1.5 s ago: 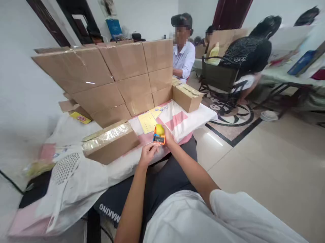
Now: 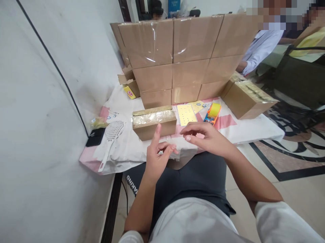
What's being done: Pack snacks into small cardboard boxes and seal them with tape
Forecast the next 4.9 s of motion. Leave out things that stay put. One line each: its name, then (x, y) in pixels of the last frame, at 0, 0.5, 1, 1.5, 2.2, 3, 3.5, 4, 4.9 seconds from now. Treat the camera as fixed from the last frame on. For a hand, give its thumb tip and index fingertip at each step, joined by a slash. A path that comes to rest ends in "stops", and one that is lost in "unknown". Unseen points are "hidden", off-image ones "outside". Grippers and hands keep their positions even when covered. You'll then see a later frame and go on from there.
strip of clear tape: (178, 143) (165, 114) (135, 141) (134, 111) (143, 107) (151, 114) (153, 115) (149, 114) hidden
left hand: (174, 145)/(158, 124) (140, 137)/(133, 130) (133, 140)/(127, 130) (136, 123)/(133, 116) (138, 123)/(136, 118) (135, 123)/(135, 118) (135, 123)/(135, 118) (135, 123)/(134, 117) (161, 126)/(161, 120)
right hand: (183, 137)/(182, 137) (166, 110)/(173, 118) (134, 139)/(138, 142) (131, 106)/(141, 108) (142, 102)/(146, 104) (151, 110)/(155, 112) (153, 110)/(157, 113) (153, 112)/(156, 115) (159, 108)/(161, 101)

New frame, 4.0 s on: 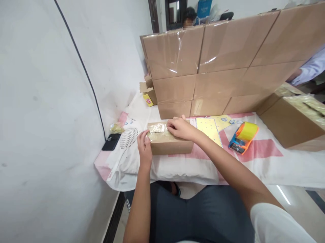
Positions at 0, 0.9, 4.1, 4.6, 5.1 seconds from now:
small cardboard box with taped top: (170, 138) (168, 137) outside stops
small cardboard box with torn flap: (150, 91) (150, 91) (150, 87) (160, 114) (185, 174)
left hand: (147, 137)/(148, 130) (175, 145)/(176, 138) (149, 97)/(144, 92) unknown
right hand: (169, 127)/(171, 131) (176, 123)/(179, 115) unknown

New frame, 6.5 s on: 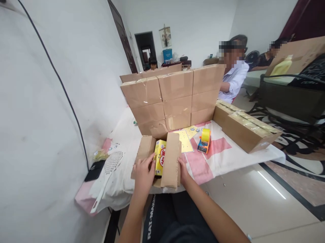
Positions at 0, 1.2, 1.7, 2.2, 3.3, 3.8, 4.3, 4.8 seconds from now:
small cardboard box with torn flap: (158, 161) (165, 161) (168, 161) (163, 162) (161, 163) (157, 160) (148, 163) (140, 161)
yellow snack box: (160, 157) (157, 151) (159, 150) (153, 153) (151, 156) (153, 153) (146, 161) (135, 160)
left hand: (153, 161)/(155, 155) (143, 154)/(146, 155) (145, 152)/(149, 153) (161, 165)/(145, 150) (157, 164)/(149, 150) (155, 164)/(160, 162) (171, 191)/(156, 177) (124, 184)/(124, 184)

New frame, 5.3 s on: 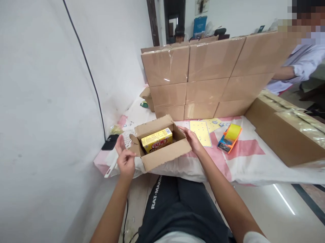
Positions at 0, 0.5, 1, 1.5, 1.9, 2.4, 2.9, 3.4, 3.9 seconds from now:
orange and blue tape dispenser with yellow roll: (230, 138) (230, 138) (230, 138) (230, 138) (227, 140) (210, 140) (209, 143) (205, 141) (203, 146)
small cardboard box with torn flap: (160, 143) (162, 142) (164, 143) (164, 143) (162, 141) (161, 137) (158, 137) stops
left hand: (134, 152)/(136, 156) (149, 170)/(147, 149) (143, 141)/(136, 134) (166, 152)/(166, 139) (165, 144)/(167, 135) (170, 142)/(169, 131) (204, 150)/(202, 141) (202, 151)/(203, 153) (202, 161)/(201, 160)
right hand: (187, 130)/(177, 128) (178, 133)/(175, 129) (184, 128)/(175, 133) (232, 133)/(239, 124) (226, 133)/(226, 134) (215, 132)/(212, 130) (225, 138)/(209, 137) (217, 135)/(202, 138) (212, 134)/(209, 140)

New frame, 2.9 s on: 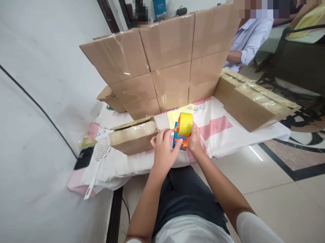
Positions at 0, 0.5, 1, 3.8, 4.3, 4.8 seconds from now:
orange and blue tape dispenser with yellow roll: (182, 131) (181, 129) (181, 134) (192, 152) (188, 151) (186, 150)
left hand: (179, 139)/(175, 131) (179, 139)/(180, 141) (182, 148)/(182, 147) (186, 167)/(187, 171) (188, 172)/(185, 174) (188, 174)/(184, 173)
right hand: (193, 123)/(181, 125) (189, 121)/(177, 127) (186, 120)/(185, 127) (204, 134)/(194, 137) (201, 132)/(192, 134) (200, 129)/(189, 132)

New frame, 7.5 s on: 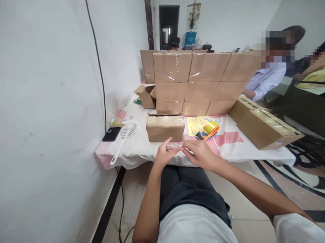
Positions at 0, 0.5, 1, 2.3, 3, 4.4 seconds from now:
small cardboard box with torn flap: (166, 128) (166, 129) (164, 131) (165, 131) hidden (274, 140)
strip of clear tape: (176, 147) (157, 121) (153, 122) hidden hidden hidden
left hand: (177, 148)/(173, 143) (156, 124)/(155, 116) (151, 127)/(143, 115) (153, 133)/(155, 128) (176, 142)/(178, 137) (177, 142)/(177, 140)
right hand: (183, 149)/(184, 154) (157, 116)/(163, 117) (151, 117)/(153, 119) (176, 143)/(183, 120) unknown

